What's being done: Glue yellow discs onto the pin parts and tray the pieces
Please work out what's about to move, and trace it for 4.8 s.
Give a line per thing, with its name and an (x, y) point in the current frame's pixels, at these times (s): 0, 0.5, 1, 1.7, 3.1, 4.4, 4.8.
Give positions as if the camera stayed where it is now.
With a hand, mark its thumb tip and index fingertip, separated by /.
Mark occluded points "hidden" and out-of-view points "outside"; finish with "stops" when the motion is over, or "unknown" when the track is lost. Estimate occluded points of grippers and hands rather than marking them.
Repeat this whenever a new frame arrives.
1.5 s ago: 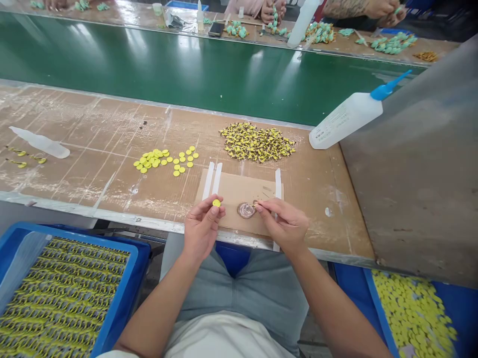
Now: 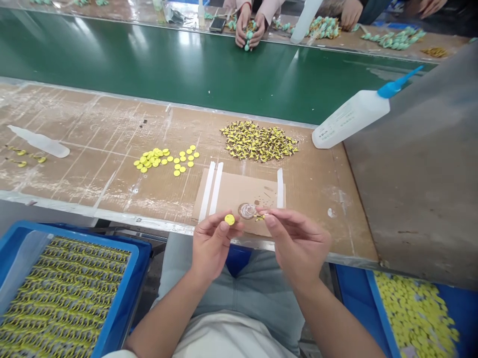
yellow disc: (229, 219) (233, 227) (234, 229) (234, 230) (235, 256) (234, 276) (239, 278)
small yellow and dark brown pin part: (261, 216) (242, 227) (240, 229) (239, 231) (239, 249) (234, 261) (241, 262)
left hand: (228, 221)/(229, 212) (233, 229)/(233, 218) (235, 231)/(233, 221) (238, 236)/(233, 223) (241, 262)/(213, 223) (242, 293)/(194, 213) (245, 298)/(212, 207)
right hand: (267, 218)/(270, 214) (248, 227)/(252, 224) (247, 230)/(251, 229) (245, 230)/(248, 231) (243, 249)/(250, 246) (242, 270)/(246, 259) (248, 272)/(244, 282)

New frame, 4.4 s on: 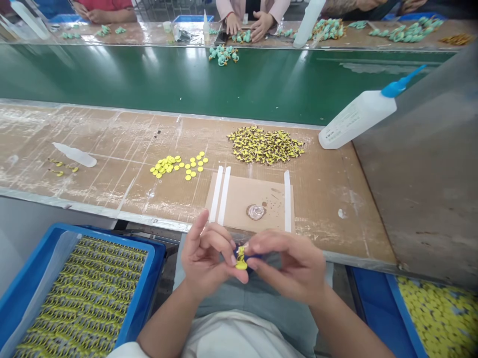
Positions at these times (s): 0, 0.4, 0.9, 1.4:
yellow disc: (241, 266) (247, 269) (243, 268) (224, 250)
small yellow and dark brown pin part: (241, 254) (248, 256) (246, 256) (232, 244)
left hand: (249, 283)/(205, 211) (252, 287)/(221, 206) (245, 284)/(228, 209) (231, 260)/(207, 234)
right hand: (249, 264)/(252, 252) (255, 266)/(251, 273) (255, 270)/(253, 243) (227, 250)/(233, 242)

